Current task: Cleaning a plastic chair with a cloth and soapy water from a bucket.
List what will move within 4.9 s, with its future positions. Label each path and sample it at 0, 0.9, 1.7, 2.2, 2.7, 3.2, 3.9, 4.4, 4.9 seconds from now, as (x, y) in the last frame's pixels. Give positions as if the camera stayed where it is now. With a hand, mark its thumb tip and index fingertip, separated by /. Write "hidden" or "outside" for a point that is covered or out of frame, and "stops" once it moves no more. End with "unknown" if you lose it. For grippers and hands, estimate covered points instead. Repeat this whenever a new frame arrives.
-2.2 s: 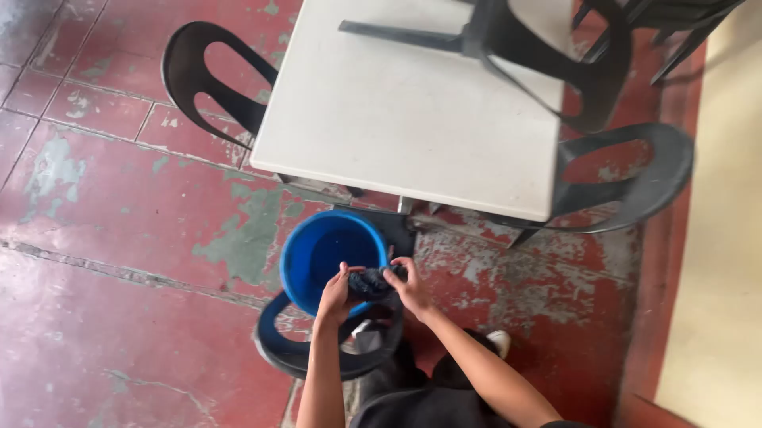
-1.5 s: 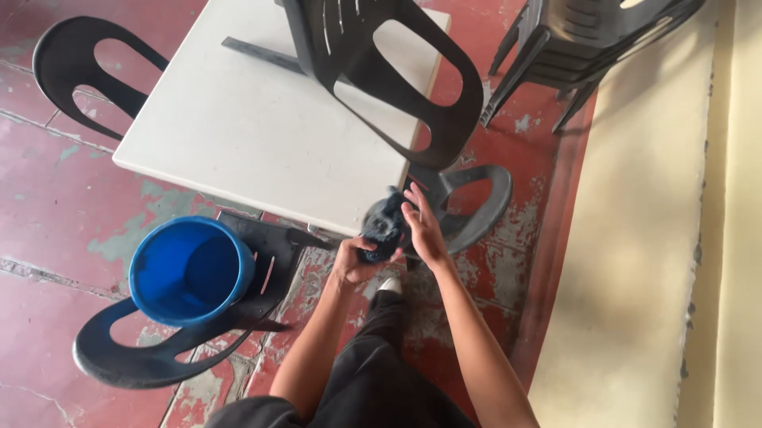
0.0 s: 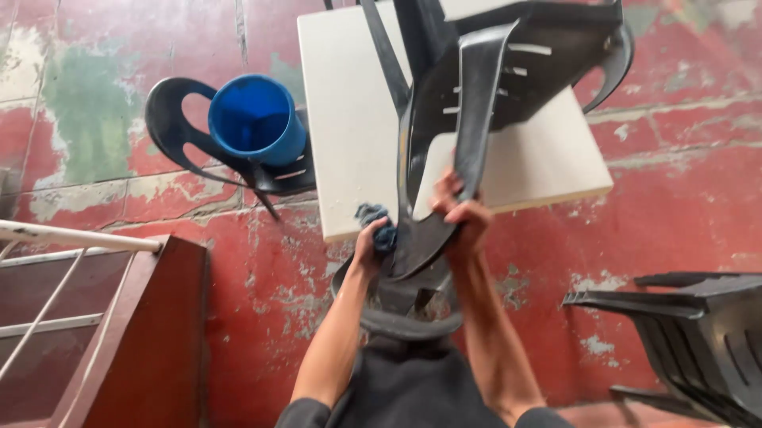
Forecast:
dark blue cloth: (379, 228) (383, 195) (497, 156) (526, 141) (556, 76) (516, 123) (522, 89) (532, 64) (518, 136)
black plastic chair with yellow marking: (464, 101) (479, 49) (517, 54) stops
left hand: (381, 219)/(391, 221) (396, 190)/(396, 190) (506, 171)/(489, 165) (492, 142)/(485, 132) (565, 83)/(523, 64) (530, 142)/(536, 118) (548, 91)/(543, 78) (528, 76)/(523, 54) (516, 157)/(509, 146)
right hand: (452, 216)/(449, 151) (564, 176)/(556, 159) (514, 163)/(527, 136) (553, 120)/(549, 137) (567, 100)/(569, 61) (542, 144)/(550, 119) (562, 91)/(549, 84) (554, 68)/(548, 54) (524, 155)/(520, 132)

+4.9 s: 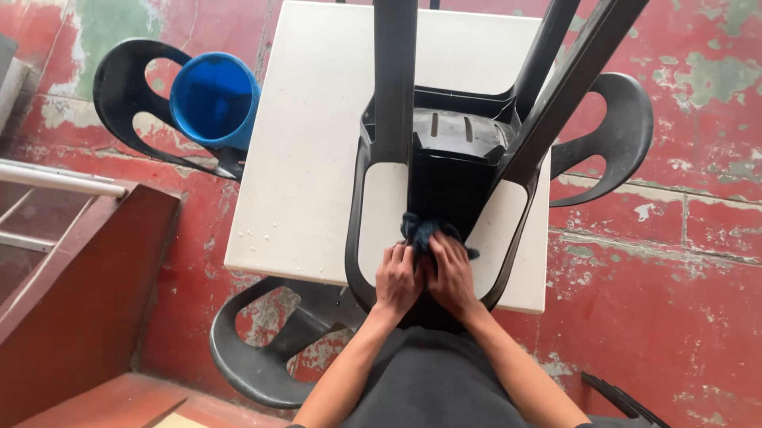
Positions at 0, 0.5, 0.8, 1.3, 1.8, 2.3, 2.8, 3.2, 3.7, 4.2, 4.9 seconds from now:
dark blue cloth: (431, 235) (426, 187) (438, 201) (438, 194) (452, 160) (484, 171) (472, 214) (495, 157) (451, 234) (450, 202) (461, 208)
black plastic chair with yellow marking: (452, 157) (450, 158) (454, 141) (457, 140) (460, 133) (458, 137) (455, 140) (455, 141) (449, 143) (451, 134) (466, 141)
left hand: (420, 255)/(416, 242) (419, 200)/(415, 198) (427, 227)/(418, 214) (433, 220)/(414, 206) (448, 212)/(429, 182) (500, 200)/(480, 158) (487, 242)/(482, 199) (514, 176)/(509, 155) (467, 254)/(464, 224) (464, 229)/(454, 193) (457, 236)/(455, 201)
right hand: (428, 256)/(433, 232) (412, 197)/(424, 162) (417, 224)/(422, 194) (424, 216)/(432, 181) (445, 168)/(464, 136) (521, 193)/(525, 180) (489, 222)/(481, 212) (507, 171)/(509, 145) (470, 260)/(473, 237) (465, 240)/(480, 214) (455, 234)/(468, 212)

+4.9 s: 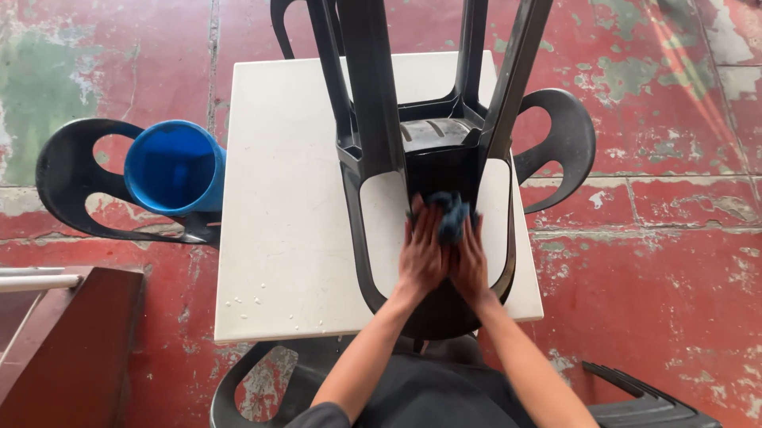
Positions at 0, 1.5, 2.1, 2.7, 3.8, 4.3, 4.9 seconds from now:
dark blue cloth: (445, 216) (425, 289) (483, 284) (419, 304) (412, 296) (441, 248) (492, 267)
black plastic chair with yellow marking: (436, 152) (432, 133) stops
left hand: (448, 243)/(438, 211) (410, 322)/(400, 296) (475, 304)/(481, 275) (399, 319)/(402, 306) (403, 317)/(398, 295) (428, 261)/(430, 238) (473, 289)/(481, 273)
right hand: (446, 242)/(453, 219) (423, 319)/(437, 286) (485, 312)/(498, 292) (432, 330)/(431, 309) (422, 308)/(415, 294) (448, 251)/(447, 232) (496, 279)/(500, 262)

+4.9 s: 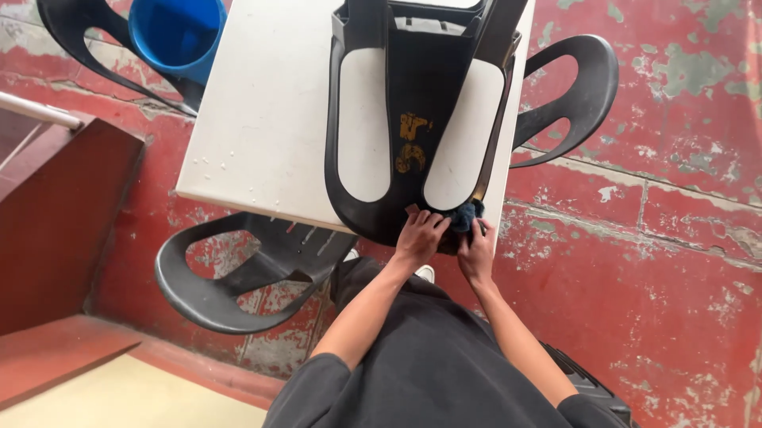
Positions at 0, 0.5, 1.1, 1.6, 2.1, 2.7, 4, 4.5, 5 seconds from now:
dark blue cloth: (460, 218) (458, 217) (481, 175) (479, 143) (474, 177) (487, 101) (494, 158) (462, 168) (485, 114)
black plastic chair with yellow marking: (429, 43) (413, 43) (414, 66) (381, 77) (376, 77) (380, 88) (402, 82) (405, 86) (395, 108)
left hand: (434, 233)/(445, 217) (422, 181)/(413, 150) (459, 170)/(465, 148) (453, 139)/(454, 142) (430, 154)/(456, 166) (452, 153)/(460, 157) (479, 172)/(469, 157) (464, 190)/(444, 157) (487, 136)/(471, 114)
right hand: (462, 232)/(471, 217) (452, 237)/(461, 216) (465, 188)/(489, 170) (476, 151)/(479, 121) (481, 197)/(466, 182) (472, 114)/(476, 97) (502, 143)/(506, 145) (497, 132)/(503, 122) (468, 164)/(467, 155)

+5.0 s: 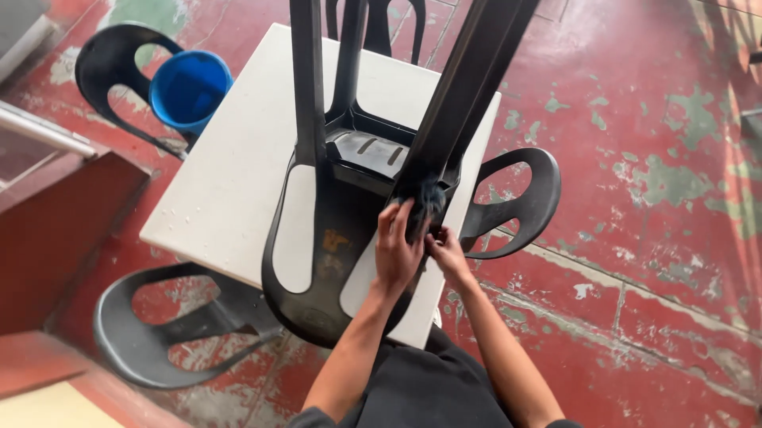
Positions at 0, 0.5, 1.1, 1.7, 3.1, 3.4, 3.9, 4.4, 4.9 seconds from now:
dark blue cloth: (424, 204) (453, 119) (445, 132) (439, 229) (433, 173) (450, 171) (425, 207) (432, 173) (516, 35)
black plastic chair with yellow marking: (362, 176) (374, 178) (372, 183) (376, 177) (372, 167) (370, 160) (367, 161) (374, 179) (380, 192)
left hand: (425, 225)/(409, 203) (461, 150)/(467, 110) (457, 163)/(456, 127) (432, 236)/(427, 210) (406, 142)/(419, 151) (402, 143)/(420, 144) (410, 166)/(414, 146) (438, 186)/(423, 160) (510, 69)/(517, 26)
right hand: (429, 238)/(431, 228) (497, 173)/(469, 148) (496, 166)/(448, 151) (511, 163)/(452, 155) (434, 163)/(461, 140) (424, 178)/(434, 159) (413, 231)/(402, 216) (493, 156)/(468, 151) (563, 102)/(495, 75)

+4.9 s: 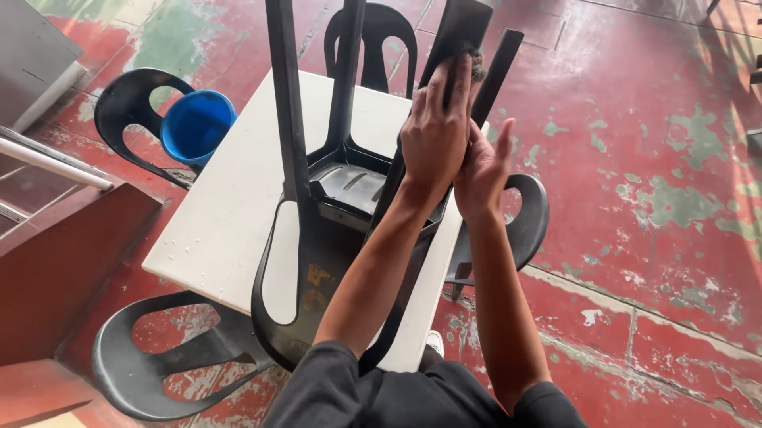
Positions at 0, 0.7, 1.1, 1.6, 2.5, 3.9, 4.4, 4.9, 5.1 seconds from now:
dark blue cloth: (467, 65) (437, 99) (458, 81) (457, 95) (400, 169) (293, 298) (282, 281) (289, 291) (284, 270)
black plastic chair with yellow marking: (350, 212) (356, 216) (371, 215) (355, 211) (345, 214) (356, 179) (364, 164) (356, 165) (353, 168)
left hand: (465, 96)/(465, 58) (441, 118)/(435, 89) (456, 67)/(453, 42) (452, 84)/(456, 53) (412, 184)/(406, 166) (287, 285)/(277, 277) (270, 284)/(265, 268) (273, 279)/(267, 272) (265, 263)/(258, 254)
right hand: (515, 124)/(457, 101) (511, 121)/(439, 107) (501, 128)/(448, 106) (504, 132)/(445, 116) (494, 134)/(446, 115) (305, 271)/(319, 242) (309, 262)/(324, 227) (311, 270)/(321, 233) (315, 277)/(323, 238)

